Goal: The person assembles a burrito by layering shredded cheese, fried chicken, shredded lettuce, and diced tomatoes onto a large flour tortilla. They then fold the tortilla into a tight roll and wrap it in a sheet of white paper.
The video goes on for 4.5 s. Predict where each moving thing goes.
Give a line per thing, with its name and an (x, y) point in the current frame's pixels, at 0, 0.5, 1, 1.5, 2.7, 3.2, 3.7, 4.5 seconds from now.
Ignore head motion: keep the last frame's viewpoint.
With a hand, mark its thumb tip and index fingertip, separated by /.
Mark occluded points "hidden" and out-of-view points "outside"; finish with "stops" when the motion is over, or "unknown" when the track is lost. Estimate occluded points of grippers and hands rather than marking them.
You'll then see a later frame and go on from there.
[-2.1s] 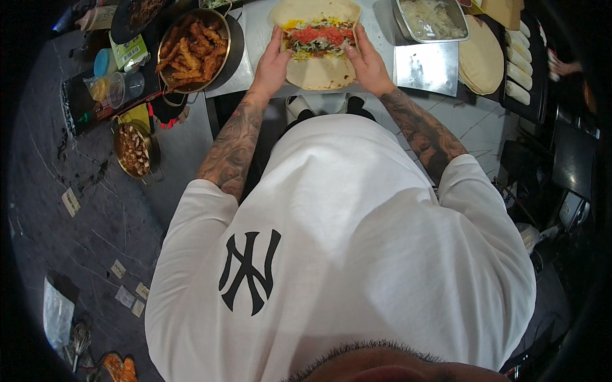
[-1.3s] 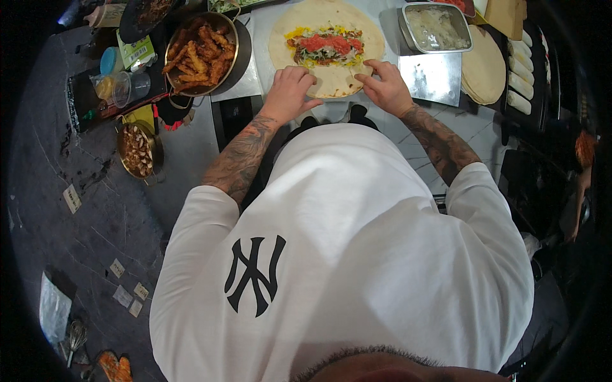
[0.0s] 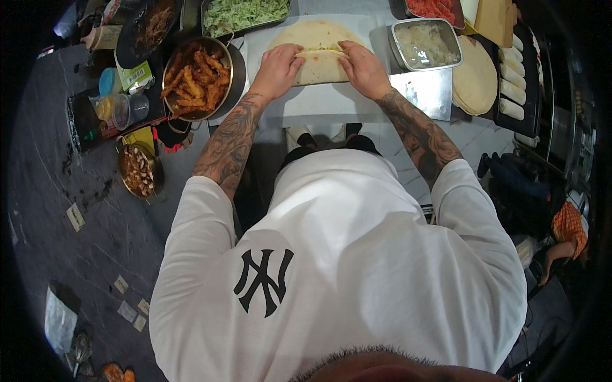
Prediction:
left hand: (301, 59)/(298, 54) (301, 54)/(299, 52) (296, 48)/(296, 43) (270, 76)/(259, 76) (275, 69)/(264, 59) (292, 76)/(277, 65) (299, 73)/(273, 56) (297, 79)/(293, 50)
right hand: (340, 60)/(342, 51) (337, 61)/(339, 43) (310, 92)/(306, 60) (307, 84)/(307, 49) unknown

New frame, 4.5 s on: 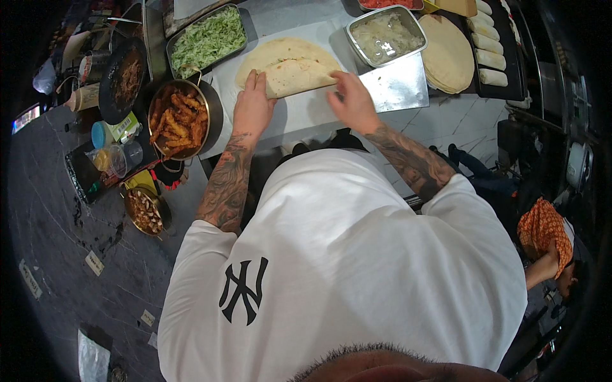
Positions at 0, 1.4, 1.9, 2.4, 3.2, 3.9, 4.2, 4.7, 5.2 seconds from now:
left hand: (271, 99)/(261, 73) (272, 102)/(262, 74) (272, 101)/(262, 74) (272, 101)/(263, 74) (275, 102)/(263, 75) (285, 102)/(267, 70) (289, 99)/(277, 61) stops
right hand: (327, 96)/(328, 78) (316, 80)/(326, 64) (325, 74)/(325, 60) (324, 73)/(336, 60) (323, 70)/(328, 64) (315, 92)/(306, 67) (306, 92)/(298, 62) (306, 94)/(289, 58) (295, 93)/(283, 60)

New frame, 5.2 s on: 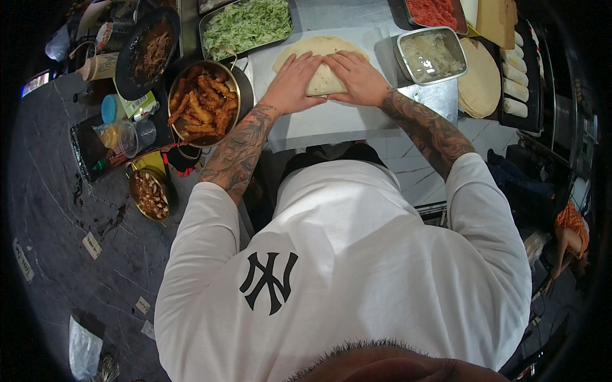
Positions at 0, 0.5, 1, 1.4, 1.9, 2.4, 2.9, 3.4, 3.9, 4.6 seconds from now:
filled flour tortilla (burrito): (323, 72) (324, 69) (322, 67) (321, 68) (321, 65) (319, 60) (315, 63) (316, 63) (320, 66) (324, 78)
left hand: (322, 98)/(321, 58) (320, 91)/(322, 61) (322, 90)/(321, 51) (324, 92)/(319, 58) (325, 82)/(319, 56) (325, 73)/(314, 51) (292, 81)/(276, 71) (315, 78)/(291, 52) (321, 84)/(312, 56) (325, 77)/(313, 69)
right hand: (331, 94)/(325, 58) (331, 88)/(327, 60) (331, 86)/(327, 62) (330, 85)/(326, 60) (336, 84)/(327, 52) (329, 75)/(318, 49) (329, 75)/(319, 50) (330, 75)/(320, 50) (332, 79)/(322, 55) (334, 92)/(327, 64)

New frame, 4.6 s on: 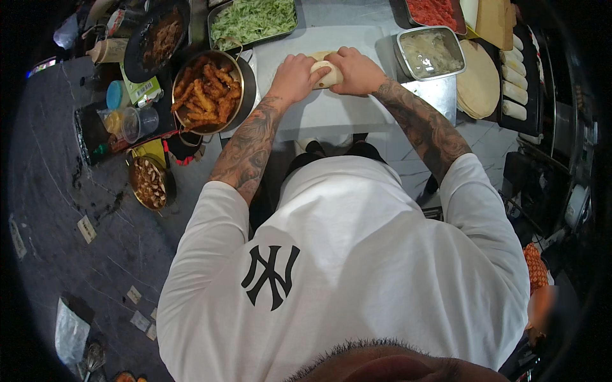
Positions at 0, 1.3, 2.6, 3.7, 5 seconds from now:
filled flour tortilla (burrito): (325, 74) (326, 78) (335, 82) (323, 83) (328, 88)
left hand: (326, 72)/(314, 65) (328, 80)/(320, 64) (334, 104)/(323, 66) (345, 97)/(341, 69) (290, 108)/(284, 98)
right hand: (334, 88)/(328, 60) (331, 94)/(329, 62) (377, 76)/(376, 67) (351, 86)/(361, 68) (312, 108)/(304, 76)

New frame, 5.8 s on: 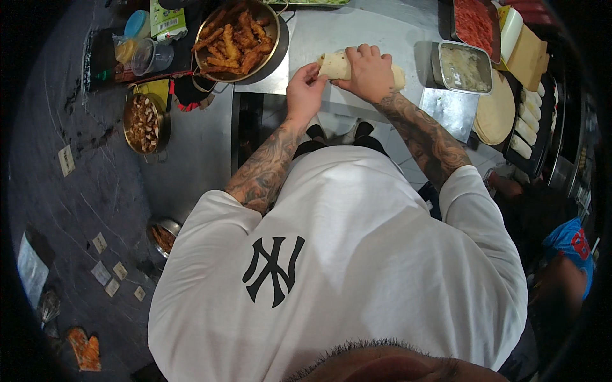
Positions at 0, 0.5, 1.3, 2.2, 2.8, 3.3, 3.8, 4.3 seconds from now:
white wrapping paper sheet: (356, 67) (356, 67) (356, 67) (354, 69) (369, 69) (372, 69) (369, 73) (373, 69)
left hand: (326, 77)/(315, 65) (322, 70)/(319, 58) (368, 96)/(374, 58) (292, 79)/(273, 71) (331, 72)/(325, 74) (343, 73)/(340, 71) (325, 81)/(345, 58) (353, 101)/(363, 56)
right hand: (338, 81)/(350, 55) (338, 82)/(347, 52) (395, 84)/(402, 71) (335, 88)/(335, 58) (336, 80)/(338, 53) (344, 85)/(343, 51) (358, 95)/(367, 58) (355, 88)/(371, 54)

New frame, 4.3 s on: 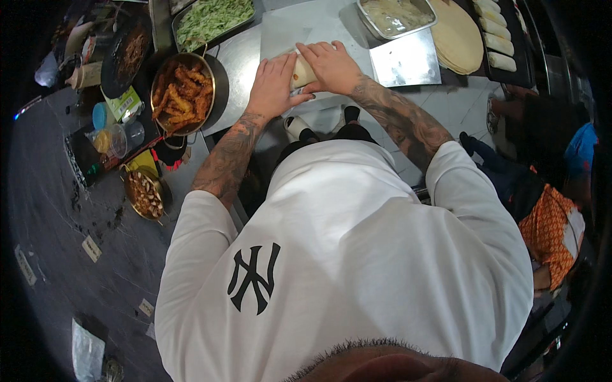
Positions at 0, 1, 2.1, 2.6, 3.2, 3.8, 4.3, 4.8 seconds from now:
white wrapping paper sheet: (316, 57) (306, 59) (306, 60) (309, 63) (307, 64) (306, 62) (305, 57) (306, 46)
left hand: (309, 96)/(296, 52) (311, 88)/(306, 57) (312, 78)/(304, 50) (273, 69)/(274, 57) (264, 104)/(286, 73) (283, 112)/(291, 67) (288, 96)/(293, 68) (280, 61)/(283, 55)
right hand: (306, 83)/(303, 45) (332, 69)/(339, 68) (346, 76)/(334, 67) (346, 70)/(339, 57) (356, 90)/(327, 63) (344, 105)/(322, 62) (338, 85)/(322, 62) (324, 53)/(322, 46)

